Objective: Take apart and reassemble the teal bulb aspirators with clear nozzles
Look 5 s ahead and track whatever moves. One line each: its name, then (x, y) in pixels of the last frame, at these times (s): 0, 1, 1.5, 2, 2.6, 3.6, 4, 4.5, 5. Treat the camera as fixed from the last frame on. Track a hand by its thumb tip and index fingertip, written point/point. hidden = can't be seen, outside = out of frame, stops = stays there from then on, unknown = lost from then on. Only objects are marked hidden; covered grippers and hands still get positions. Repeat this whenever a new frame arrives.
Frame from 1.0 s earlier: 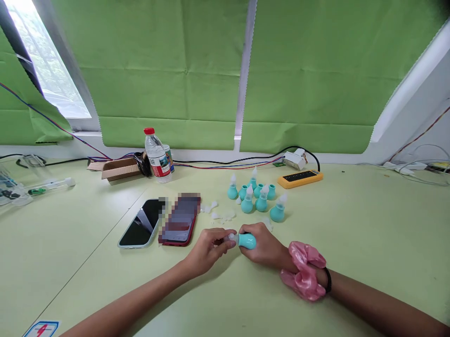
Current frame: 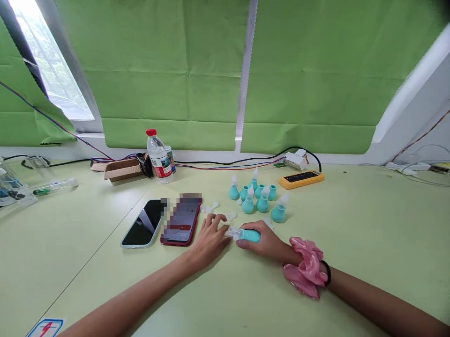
teal aspirator bulb: (250, 236) (253, 239) (256, 246) (256, 248) (217, 193) (224, 196) stops
clear nozzle base: (237, 234) (239, 238) (239, 243) (238, 242) (220, 179) (224, 187) stops
clear nozzle base: (231, 216) (231, 216) (231, 216) (231, 216) (231, 216) (229, 216) (239, 232) (237, 235) (236, 235)
translucent nozzle tip: (230, 233) (230, 237) (231, 239) (231, 238) (221, 169) (224, 183) stops
left hand: (230, 239)/(233, 234) (234, 243)/(234, 244) (234, 243)/(236, 246) (233, 239)/(235, 246) (225, 168)/(224, 173) (225, 225)/(223, 228) (224, 229)/(230, 224) (229, 227)/(227, 220) (232, 228)/(230, 226)
right hand: (238, 243)/(241, 242) (245, 247)/(247, 247) (241, 251)/(248, 256) (240, 248)/(242, 254) (249, 215)/(242, 202) (236, 225)/(228, 225) (241, 235)/(232, 231) (236, 241)/(238, 234) (235, 241)/(237, 232)

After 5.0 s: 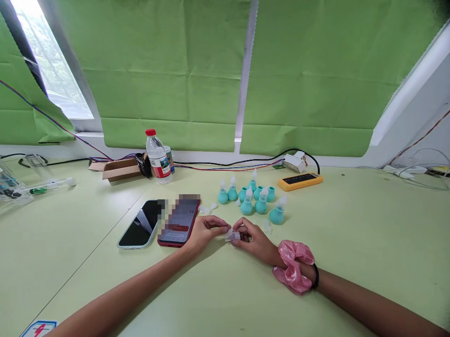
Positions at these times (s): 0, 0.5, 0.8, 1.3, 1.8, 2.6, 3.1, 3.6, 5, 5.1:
teal aspirator bulb: (271, 194) (271, 194) (271, 194) (271, 194) (271, 194) (271, 194) (285, 184) (300, 174) (247, 233) (247, 234)
clear nozzle base: (234, 236) (235, 234) (238, 233) (236, 232) (231, 236) (233, 236) (226, 224) (225, 227) (231, 232) (231, 231)
left hand: (229, 229)/(228, 227) (227, 233)/(233, 229) (226, 235)/(228, 229) (226, 228)/(225, 221) (237, 242)/(238, 235) (237, 241)/(238, 232) (226, 219)/(232, 220) (231, 229)/(231, 227) (235, 234)/(236, 233) (235, 235)/(237, 233)
right hand: (233, 242)/(235, 233) (232, 240)/(237, 234) (234, 238)/(239, 234) (236, 237)/(237, 234) (238, 238)/(234, 240) (288, 176)/(286, 168) unknown

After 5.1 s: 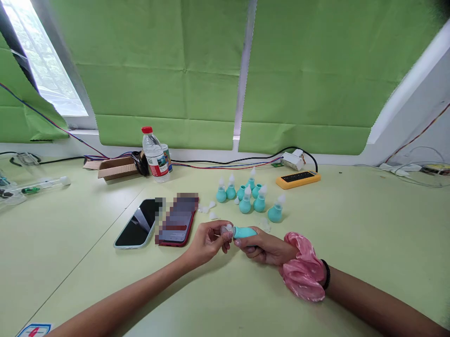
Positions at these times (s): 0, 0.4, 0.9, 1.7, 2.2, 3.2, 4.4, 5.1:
teal aspirator bulb: (245, 233) (246, 240) (251, 232) (252, 232) (254, 232) (251, 235) (254, 238) (204, 183)
clear nozzle base: (230, 230) (231, 231) (243, 217) (243, 219) (241, 223) (236, 230) (237, 227) (203, 170)
translucent nozzle tip: (213, 216) (213, 216) (213, 216) (213, 216) (217, 219) (226, 225) (229, 221) (202, 163)
left hand: (234, 234)/(236, 232) (229, 221)/(235, 223) (214, 205)/(215, 206) (213, 209)/(216, 210) (218, 213)/(220, 213) (231, 232)/(233, 224) (231, 226)/(232, 218) (206, 164)/(203, 159)
right hand: (238, 245)/(238, 244) (237, 231)/(235, 241) (244, 223)/(242, 227) (244, 226)/(243, 227) (243, 231)/(243, 231) (241, 240)/(237, 231) (242, 227)/(240, 236) (243, 223)/(240, 225)

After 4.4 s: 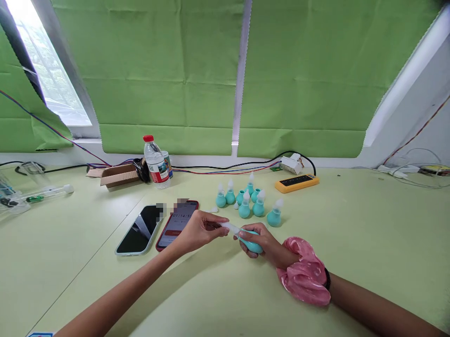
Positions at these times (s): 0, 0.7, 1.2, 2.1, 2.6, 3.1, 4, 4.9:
teal aspirator bulb: (252, 242) (203, 189) (203, 196) stops
clear nozzle base: (236, 231) (202, 177) (202, 181) (202, 187) stops
clear nozzle base: hidden (204, 214) (204, 214) (230, 235) (235, 238) (233, 238) (232, 241) (225, 241)
translucent nozzle tip: (227, 226) (201, 170) (202, 175) (202, 183) stops
left hand: (229, 231)/(230, 223) (204, 171)/(202, 165) (202, 185)/(207, 180) (224, 240)/(232, 232) (224, 239)/(227, 227) (229, 238)/(228, 225) (225, 243)/(233, 234) (230, 241)/(229, 239)
right hand: (240, 232)/(238, 241) (241, 227)/(238, 230) (251, 213)/(247, 214) (236, 243)/(228, 232) (237, 242)/(235, 238) (232, 243)/(229, 239) (231, 245)/(227, 234) (233, 245)/(228, 226)

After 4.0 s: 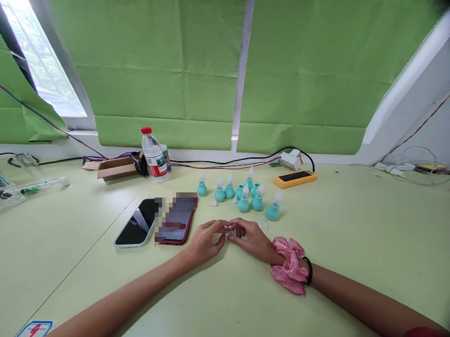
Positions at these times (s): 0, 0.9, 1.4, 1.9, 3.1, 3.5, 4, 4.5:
teal aspirator bulb: (239, 192) (239, 192) (239, 192) (239, 191) (243, 232) (245, 234) (245, 232) (252, 241)
clear nozzle base: (231, 233) (225, 233) (227, 233) (223, 224) (227, 223) (231, 229) (231, 230) (237, 231)
left hand: (224, 236)/(233, 227) (229, 234)/(228, 232) (227, 233)/(226, 235) (223, 229)/(223, 219) (225, 224)/(229, 226) (227, 228)/(230, 233) (231, 231)/(232, 236) (236, 232)/(242, 226)
right hand: (230, 237)/(226, 227) (232, 237)/(228, 219) (237, 164)/(247, 170) (232, 167)/(235, 167) (240, 237)/(235, 229) (241, 237)/(238, 230) (241, 237)/(237, 235) (243, 246)/(238, 247)

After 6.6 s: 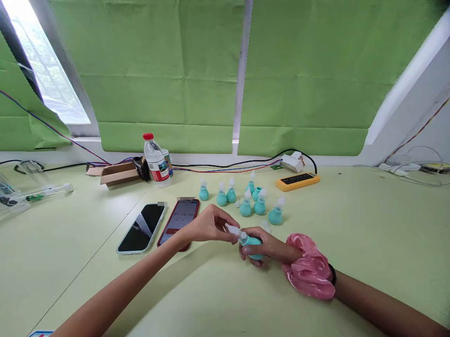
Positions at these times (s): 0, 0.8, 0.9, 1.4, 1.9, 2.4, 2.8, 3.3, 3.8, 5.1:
teal aspirator bulb: (253, 247) (213, 208) stops
clear nozzle base: (242, 236) (223, 214) (221, 211) (212, 200) stops
clear nozzle base: (265, 226) (263, 229) (263, 229) (262, 230) (265, 231) (263, 232) (230, 234) (229, 233) (229, 234) (227, 230)
translucent nozzle tip: (233, 229) (213, 198) stops
left hand: (237, 239)/(240, 232) (224, 197)/(226, 185) (234, 205)/(238, 195) (238, 207)/(237, 201) (240, 230)/(242, 225) (251, 234)/(250, 237) (223, 229)/(227, 227) (225, 233)/(227, 227) (227, 229)/(224, 216) (226, 230)/(226, 211)
right hand: (243, 251)/(236, 245) (260, 230)/(261, 228) (261, 229)/(260, 228) (265, 236)/(258, 231) (282, 232)/(278, 235) (258, 238)/(259, 232) (227, 240)/(224, 233) (230, 238)/(229, 237) (230, 233)/(232, 238) (233, 225)/(234, 236)

